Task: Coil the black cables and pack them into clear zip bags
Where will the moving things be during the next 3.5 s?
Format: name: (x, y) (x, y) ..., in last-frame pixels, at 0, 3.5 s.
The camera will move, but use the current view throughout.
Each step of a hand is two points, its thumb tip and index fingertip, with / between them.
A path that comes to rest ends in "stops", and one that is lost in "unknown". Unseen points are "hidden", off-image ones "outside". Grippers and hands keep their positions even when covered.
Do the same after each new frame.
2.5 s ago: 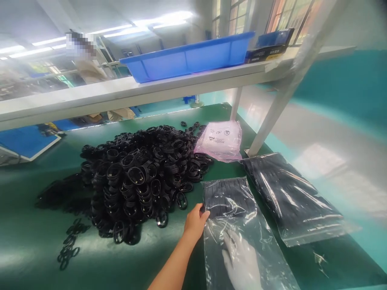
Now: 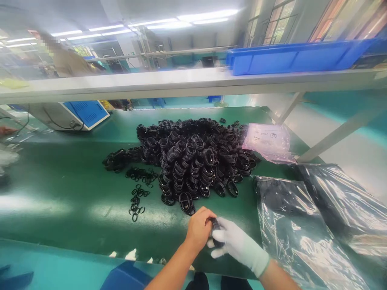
small bunch of black coils: (216, 231) (203, 225)
left hand: (207, 224)/(217, 220) (211, 241)/(207, 214)
right hand: (214, 230)/(209, 227) (217, 217)/(217, 212)

